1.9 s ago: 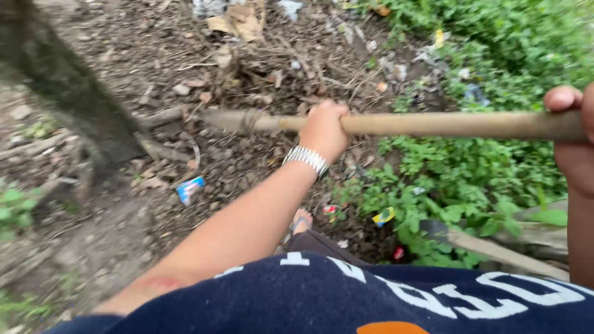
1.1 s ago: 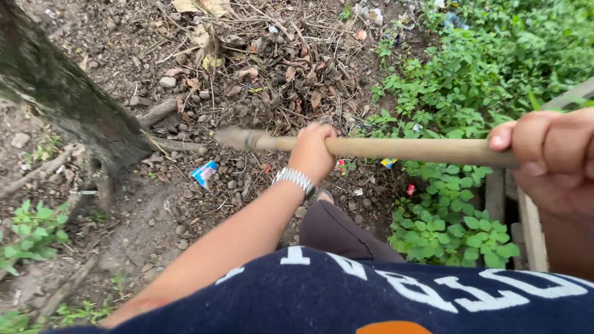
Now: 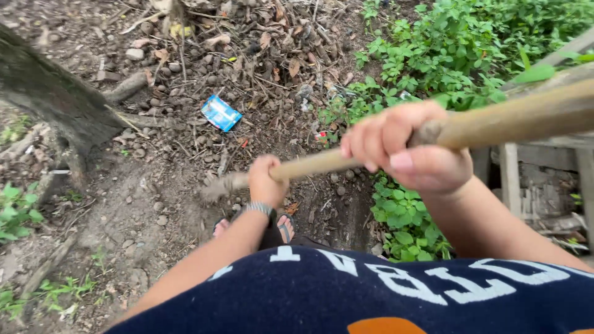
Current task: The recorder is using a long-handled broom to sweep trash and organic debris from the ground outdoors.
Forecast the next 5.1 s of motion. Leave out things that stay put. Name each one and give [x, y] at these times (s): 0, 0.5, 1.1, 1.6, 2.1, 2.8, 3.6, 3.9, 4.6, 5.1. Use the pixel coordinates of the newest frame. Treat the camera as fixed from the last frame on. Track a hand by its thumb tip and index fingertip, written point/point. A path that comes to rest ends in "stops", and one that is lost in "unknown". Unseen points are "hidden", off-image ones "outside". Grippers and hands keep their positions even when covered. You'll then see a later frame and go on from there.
long bamboo-handled broom: [320, 163] [315, 112] [200, 131] [126, 145] [170, 113] [145, 119] [140, 135] [141, 122] [177, 171] [258, 133]
blue snack wrapper: [221, 113] [111, 73] [223, 93] stops
left hand: [285, 169]/[280, 168] [284, 109]/[281, 105] [240, 117]/[230, 111] [151, 152]/[145, 151] [188, 117]/[183, 113] [186, 106]/[178, 103] [167, 132]/[159, 130] [177, 131]/[169, 126] [192, 166]/[187, 162] [256, 138]/[253, 131]
right hand: [416, 144]/[415, 154] [398, 163]/[409, 166] outside/[52, 251] [16, 148]/[51, 157] [50, 115]/[91, 134] outside outside/[31, 172] outside/[50, 147] [130, 220]/[164, 227] [277, 134]/[297, 146]

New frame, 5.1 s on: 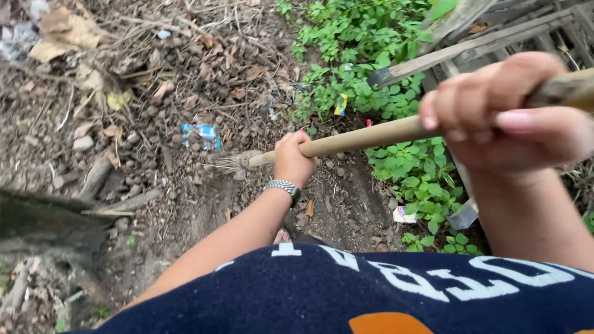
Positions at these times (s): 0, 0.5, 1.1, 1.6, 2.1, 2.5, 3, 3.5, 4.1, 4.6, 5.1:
long bamboo-handled broom: [362, 139] [279, 63] [178, 87] [90, 12] [88, 24] [93, 17] outside outside outside outside outside
left hand: [314, 151]/[310, 146] [308, 43]/[296, 56] outside outside outside outside outside outside outside outside outside
right hand: [519, 115]/[513, 118] [339, 89]/[358, 64] [210, 171]/[217, 176] [146, 86]/[151, 92] [164, 114]/[175, 116] [166, 90]/[167, 88] [205, 69]/[217, 70] [228, 54]/[228, 54] [240, 28]/[246, 23] [284, 42]/[285, 42] [292, 30]/[292, 30]

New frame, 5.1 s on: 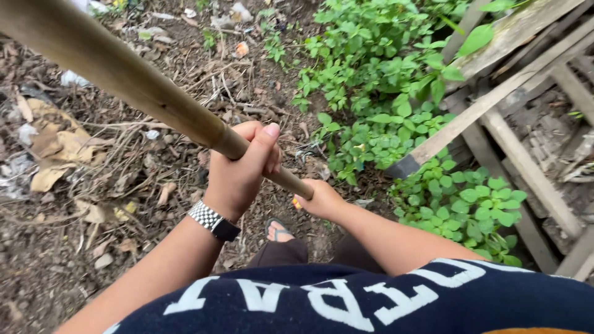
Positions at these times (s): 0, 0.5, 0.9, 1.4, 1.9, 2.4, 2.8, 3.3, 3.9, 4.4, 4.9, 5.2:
long bamboo-handled broom: [267, 168] [176, 131] [167, 110] [126, 102] [118, 111] [160, 139] [139, 38] [234, 31] [164, 58] outside outside outside
left hand: [274, 131]/[268, 161] [114, 65]/[116, 110] outside/[48, 52] outside/[11, 79] outside [99, 68]/[100, 109] outside outside outside outside outside [195, 38]/[175, 40]
right hand: [297, 200]/[298, 196] [226, 158]/[227, 154] [219, 146]/[222, 145] [191, 128]/[186, 125] [197, 124]/[202, 123] [215, 159]/[214, 154] [191, 88]/[189, 79] [250, 95]/[255, 94] [214, 110]/[218, 108] [141, 46]/[144, 42] outside outside

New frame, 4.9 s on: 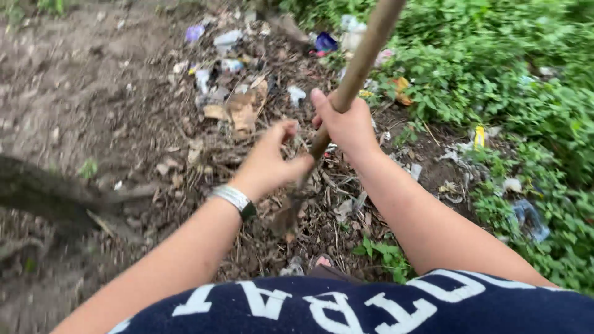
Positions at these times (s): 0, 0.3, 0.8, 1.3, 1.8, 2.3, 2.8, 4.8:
long bamboo-handled broom: [339, 104] [320, 161] [296, 217] [360, 186] [387, 170] [395, 45] [311, 149] [89, 160]
left hand: [309, 158]/[293, 125] [288, 205]/[280, 190] [240, 276]/[235, 266] [320, 230]/[314, 230] [340, 205]/[337, 205] [377, 77]/[373, 75] [284, 185]/[284, 173] [117, 200]/[124, 191]
right hand: [309, 99]/[316, 115] [288, 165]/[291, 174] [264, 207]/[273, 227] [327, 176]/[340, 195] [379, 146]/[388, 158] outside unknown

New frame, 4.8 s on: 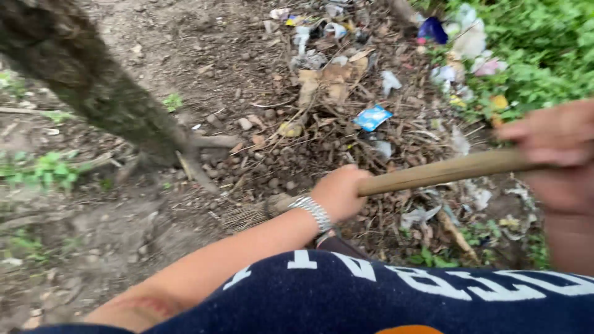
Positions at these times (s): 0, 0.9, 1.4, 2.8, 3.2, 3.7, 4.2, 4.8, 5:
long bamboo-handled broom: [418, 175] [408, 177] [533, 84] [374, 133] [317, 114] [289, 138] [281, 148] [294, 145] [334, 123]
left hand: [363, 199]/[368, 190] [347, 183]/[351, 180] [461, 104]/[465, 102] [325, 116]/[332, 111] [299, 129]/[301, 125] [266, 147]/[271, 142] [263, 156]/[269, 150] [271, 150]/[278, 148] [295, 142]/[303, 137]
right hand: [547, 122]/[534, 155] [466, 152]/[470, 160] outside unknown

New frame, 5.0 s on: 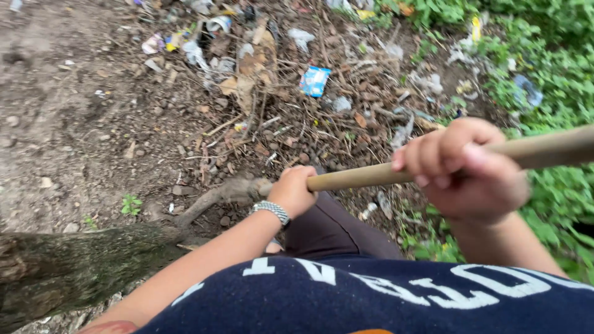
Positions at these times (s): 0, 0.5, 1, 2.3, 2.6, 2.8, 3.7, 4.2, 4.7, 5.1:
long bamboo-handled broom: [362, 176] [373, 135] [402, 92] outside [255, 66] outside outside [211, 51] outside [181, 66]
left hand: [315, 191]/[317, 181] [332, 160]/[332, 155] [352, 131]/[353, 126] [316, 48]/[316, 40] [237, 104]/[236, 99] [277, 46]/[276, 41] [279, 34]/[281, 27] [185, 95]/[187, 86] [241, 8]/[237, 1] [160, 93]/[155, 84]
right hand: [467, 155]/[455, 179] [420, 99]/[426, 112] [476, 17]/[475, 37] outside [254, 1]/[257, 4] outside outside outside outside [171, 28]/[171, 29]

